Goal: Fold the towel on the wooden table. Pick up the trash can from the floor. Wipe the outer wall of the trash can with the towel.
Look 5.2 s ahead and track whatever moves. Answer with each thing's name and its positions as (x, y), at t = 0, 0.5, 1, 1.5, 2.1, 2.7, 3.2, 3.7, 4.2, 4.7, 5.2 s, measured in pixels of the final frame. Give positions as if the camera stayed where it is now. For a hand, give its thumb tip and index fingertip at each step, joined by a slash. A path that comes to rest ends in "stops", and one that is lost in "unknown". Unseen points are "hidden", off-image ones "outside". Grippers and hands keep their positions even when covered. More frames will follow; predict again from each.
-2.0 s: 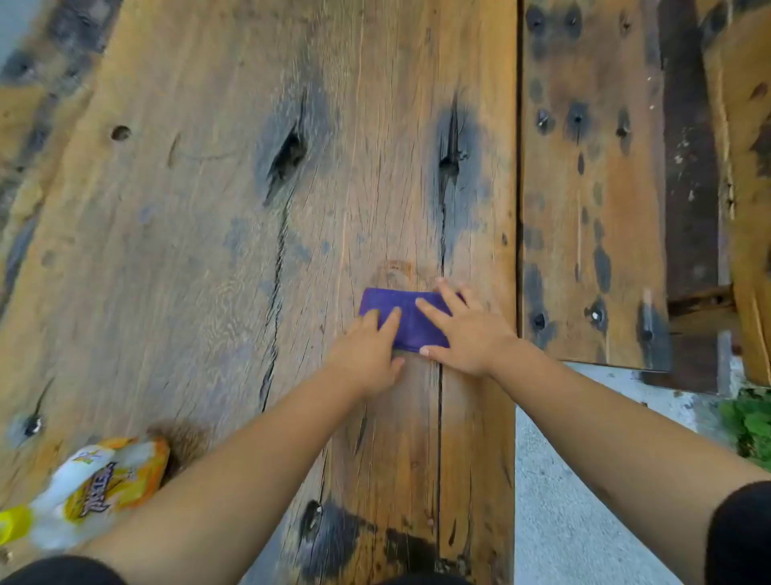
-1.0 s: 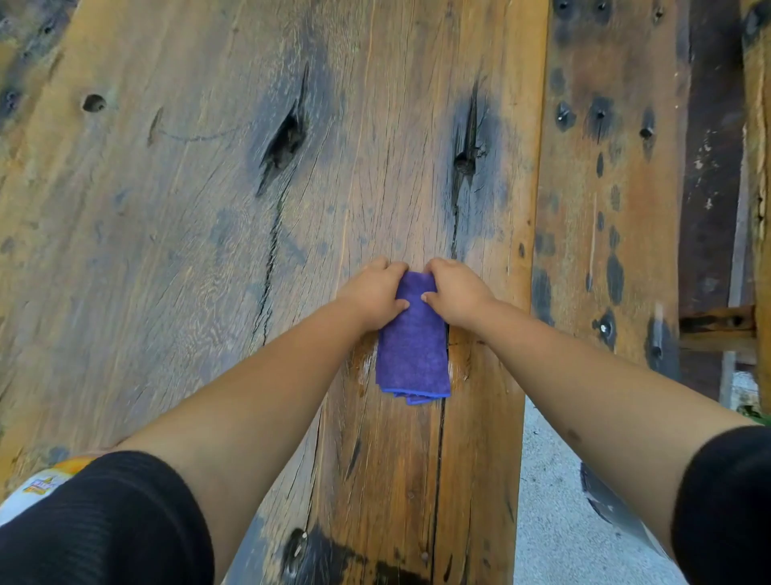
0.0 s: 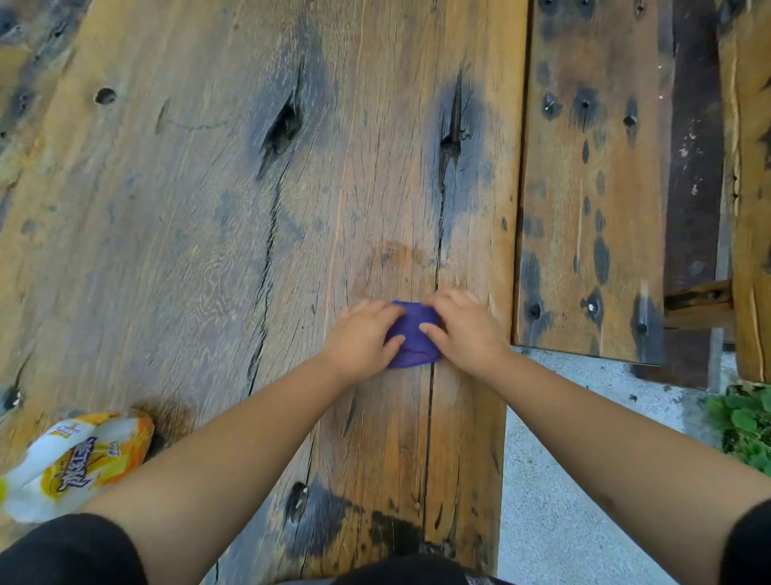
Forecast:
purple towel: (412, 334) (416, 355) (562, 501) outside outside (702, 575) (700, 528) (703, 518) (626, 454) (615, 429) (635, 484)
black trash can with silver rim: (649, 481) (649, 481) (649, 481) (649, 481) (649, 481) (649, 481) (647, 478) (638, 478) (599, 459) stops
left hand: (402, 337)/(401, 312) (400, 356)/(389, 345) (558, 492)/(570, 473) outside outside (711, 545)/(717, 551) (626, 485)/(624, 475) (644, 459)/(635, 457) (596, 433)/(596, 430) (590, 450)/(608, 421) (590, 448)/(617, 428)
right hand: (421, 325)/(423, 300) (427, 361)/(437, 344) (578, 507)/(604, 478) outside outside (707, 583)/(717, 575) (703, 535)/(720, 534) (713, 526)/(729, 523) (628, 451)/(645, 446) (604, 436)/(614, 421) (625, 492)/(631, 475)

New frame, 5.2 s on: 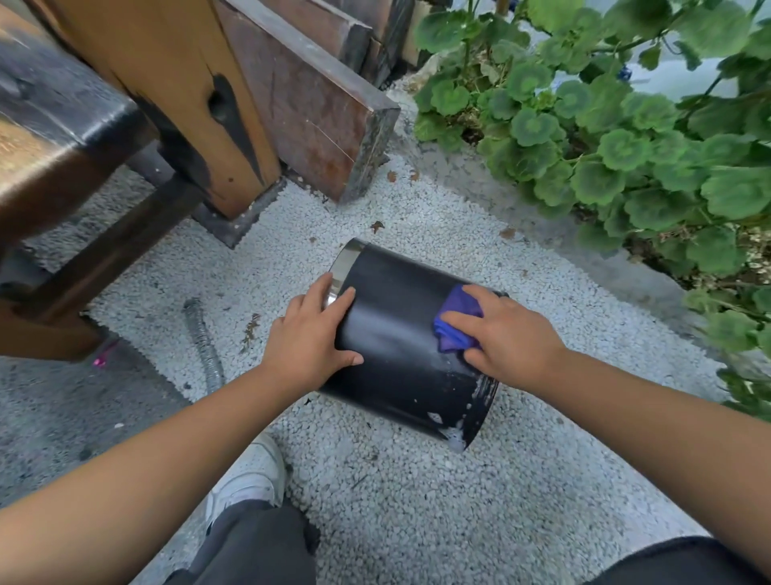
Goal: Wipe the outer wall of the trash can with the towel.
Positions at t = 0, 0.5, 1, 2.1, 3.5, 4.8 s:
purple towel: (458, 320) (349, 314) (445, 342) (439, 292) (393, 283) (392, 244)
black trash can with silver rim: (410, 341) (408, 341) (404, 340) (418, 323) (426, 319) (405, 297)
left hand: (362, 357)/(350, 284) (343, 357)/(313, 288) (337, 360)/(307, 308) (356, 338)/(331, 265) (361, 338)/(348, 303) (326, 282)/(329, 265)
right hand: (462, 349)/(442, 314) (358, 347)/(340, 313) (445, 374)/(438, 342) (432, 316)/(431, 294) (383, 308)/(386, 279) (389, 270)/(392, 253)

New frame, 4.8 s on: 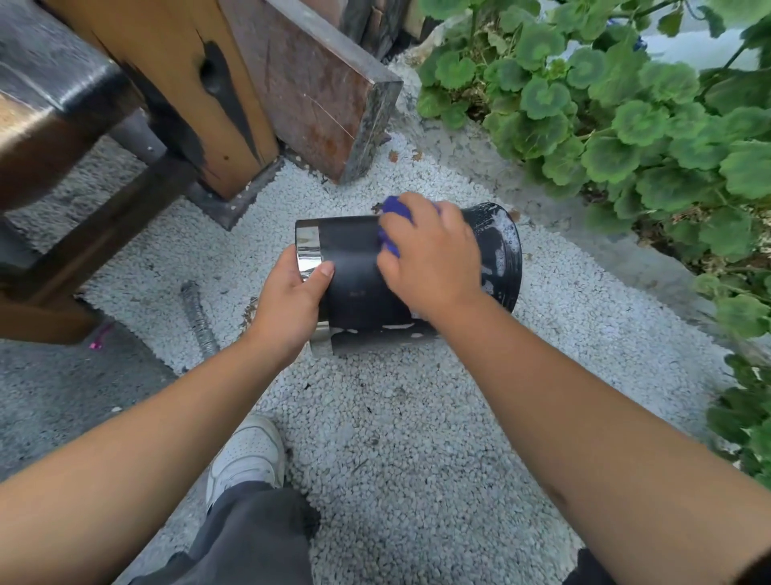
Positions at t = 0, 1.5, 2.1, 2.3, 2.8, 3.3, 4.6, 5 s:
purple towel: (394, 223) (434, 240) (437, 226) (383, 250) (327, 271) (432, 258) (369, 242) (457, 275)
black trash can with silver rim: (407, 280) (389, 303) (389, 299) (390, 327) (397, 335) (393, 334) (384, 303) (387, 298)
left hand: (325, 263)/(328, 246) (307, 264)/(321, 258) (331, 326)/(334, 308) (330, 322)/(336, 305) (352, 345)/(300, 281) (359, 348)/(302, 278) (362, 277)/(366, 257) (356, 312)/(370, 250)
right hand: (390, 250)/(394, 233) (428, 270)/(426, 242) (434, 246)/(428, 217) (380, 271)/(374, 227) (312, 293)/(316, 266) (430, 266)/(432, 260) (360, 256)/(370, 220) (448, 283)/(451, 262)

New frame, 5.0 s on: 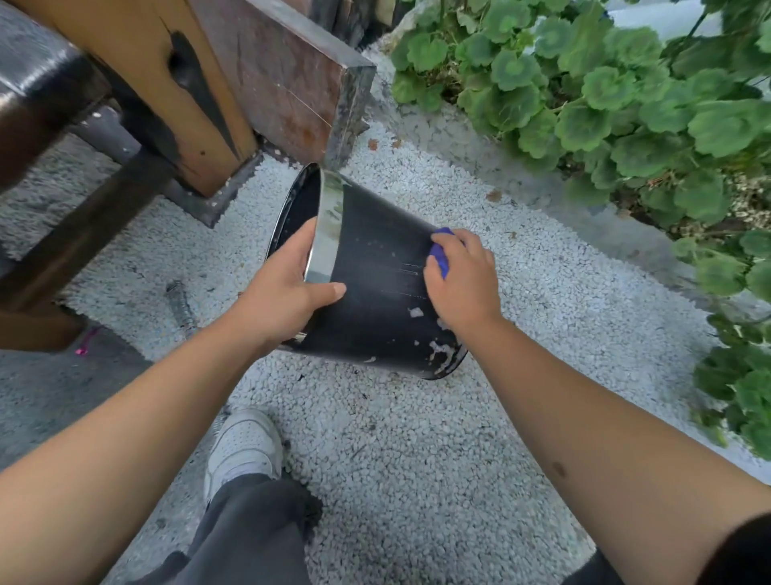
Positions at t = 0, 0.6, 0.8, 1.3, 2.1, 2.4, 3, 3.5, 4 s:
purple towel: (441, 252) (450, 229) (438, 239) (418, 210) (445, 233) (445, 213) (397, 238) (436, 233) (401, 202)
black trash can with silver rim: (371, 275) (379, 275) (379, 276) (369, 276) (366, 278) (373, 276) (369, 291) (368, 279) (378, 280)
left hand: (341, 291)/(350, 227) (339, 292)/(360, 231) (346, 299)/(372, 233) (348, 297)/(368, 227) (341, 308)/(338, 240) (335, 294)/(344, 221) (318, 343)/(308, 254) (348, 326)/(350, 261) (367, 319)/(356, 238)
right hand: (432, 260)/(434, 239) (448, 200)/(436, 214) (417, 211)/(432, 220) (416, 225)/(421, 185) (446, 243)/(440, 227) (442, 224)/(446, 199) (397, 258)/(399, 225) (435, 249)/(437, 224) (392, 213)/(398, 176)

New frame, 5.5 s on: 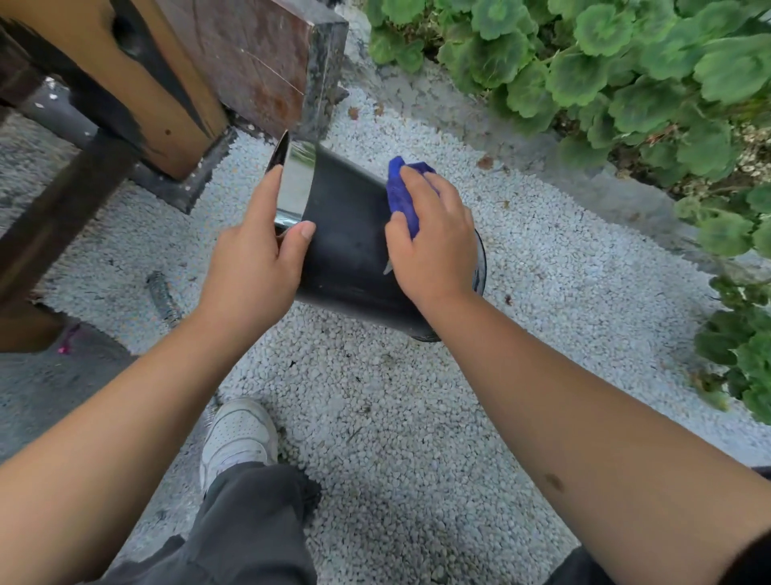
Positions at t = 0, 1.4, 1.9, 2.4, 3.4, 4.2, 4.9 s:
purple towel: (406, 193) (370, 161) (438, 191) (438, 186) (431, 165) (386, 125) (471, 186)
black trash can with silver rim: (367, 238) (376, 221) (361, 220) (357, 221) (349, 213) stops
left hand: (303, 224)/(282, 164) (311, 200)/(314, 179) (303, 200)/(304, 171) (302, 245)/(277, 243) (308, 213)/(290, 218) (332, 218)/(311, 234) (328, 251)/(345, 221)
right hand: (399, 218)/(406, 176) (354, 205)/(357, 151) (431, 224)/(426, 180) (433, 215)/(431, 169) (423, 204)/(421, 159) (378, 169)/(387, 94) (458, 219)/(467, 177)

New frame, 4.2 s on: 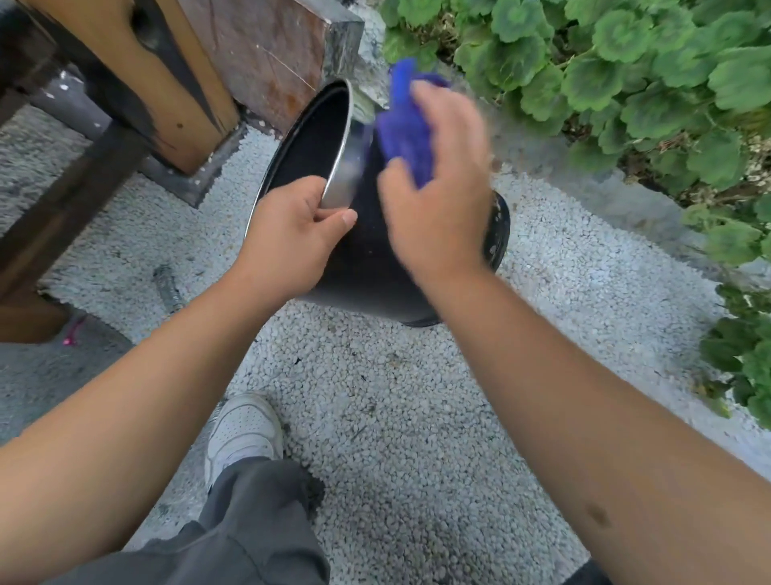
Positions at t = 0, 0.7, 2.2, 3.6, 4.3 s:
purple towel: (408, 123) (484, 187) (375, 161) (444, 180) (481, 178)
black trash can with silver rim: (371, 212) (367, 209) (372, 222) (358, 221) (356, 225)
left hand: (349, 214)/(328, 229) (343, 247)/(361, 218) (346, 234)/(346, 216) (319, 264)/(331, 205) (304, 175)/(287, 203)
right hand: (399, 166)/(410, 93) (470, 220)/(480, 178) (371, 210)/(383, 148) (444, 217)/(439, 188) (457, 187)/(480, 157)

